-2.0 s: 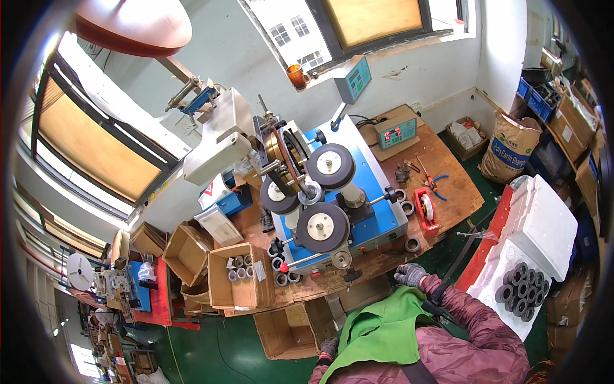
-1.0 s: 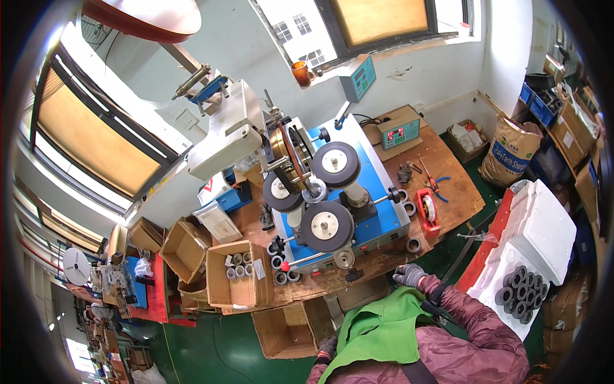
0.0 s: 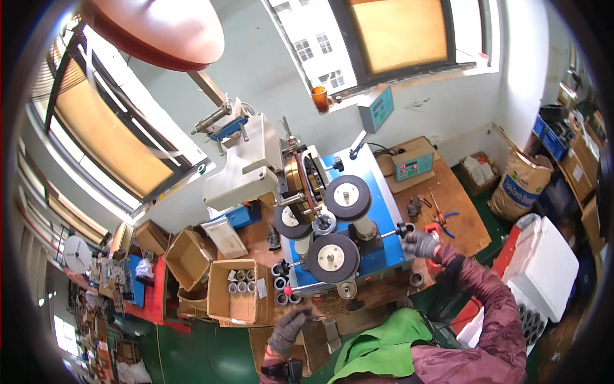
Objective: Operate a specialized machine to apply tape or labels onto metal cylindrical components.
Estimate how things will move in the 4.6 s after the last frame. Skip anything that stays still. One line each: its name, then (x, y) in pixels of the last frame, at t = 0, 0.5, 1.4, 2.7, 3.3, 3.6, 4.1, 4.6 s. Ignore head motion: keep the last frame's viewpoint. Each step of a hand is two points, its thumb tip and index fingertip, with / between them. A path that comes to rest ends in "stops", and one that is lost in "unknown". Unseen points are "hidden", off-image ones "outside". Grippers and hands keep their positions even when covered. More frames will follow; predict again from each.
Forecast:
left hand: (304, 318)/(310, 311) (311, 166)/(297, 164) (297, 162)/(294, 168) (295, 167)/(291, 171) (295, 166)/(291, 171) (294, 161)/(286, 157) (293, 166)/(287, 164) (290, 162)/(287, 171)
right hand: (403, 248)/(406, 247) (303, 143)/(306, 150) (295, 140)/(291, 141) (294, 144)/(292, 147) (291, 144)/(295, 150) (296, 154)/(290, 149) (281, 152)/(278, 147) (284, 154)/(283, 150)

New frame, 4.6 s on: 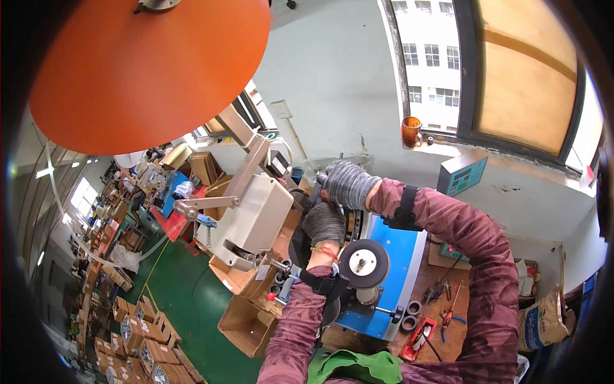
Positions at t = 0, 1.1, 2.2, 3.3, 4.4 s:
brass tape winding ring: (343, 219) (342, 212) (337, 216) (337, 215) (345, 237)
left hand: (333, 199)/(328, 204) (339, 201)/(332, 204) (334, 203)/(328, 207) (335, 203)/(330, 198) (296, 314)/(306, 319)
right hand: (327, 193)/(330, 185) (350, 166)/(357, 168) (336, 182)/(333, 187) (329, 181)/(334, 186) (414, 335)/(408, 333)

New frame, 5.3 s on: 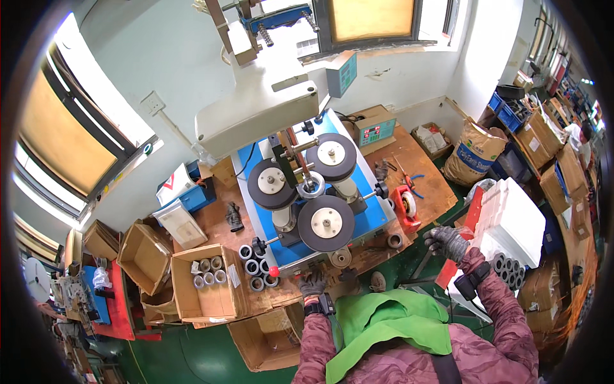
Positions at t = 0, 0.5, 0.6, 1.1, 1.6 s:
right hand: (433, 231)/(427, 236) (418, 231)/(413, 236) (415, 232)/(410, 237) (362, 199)/(351, 202) (306, 181)/(298, 192)

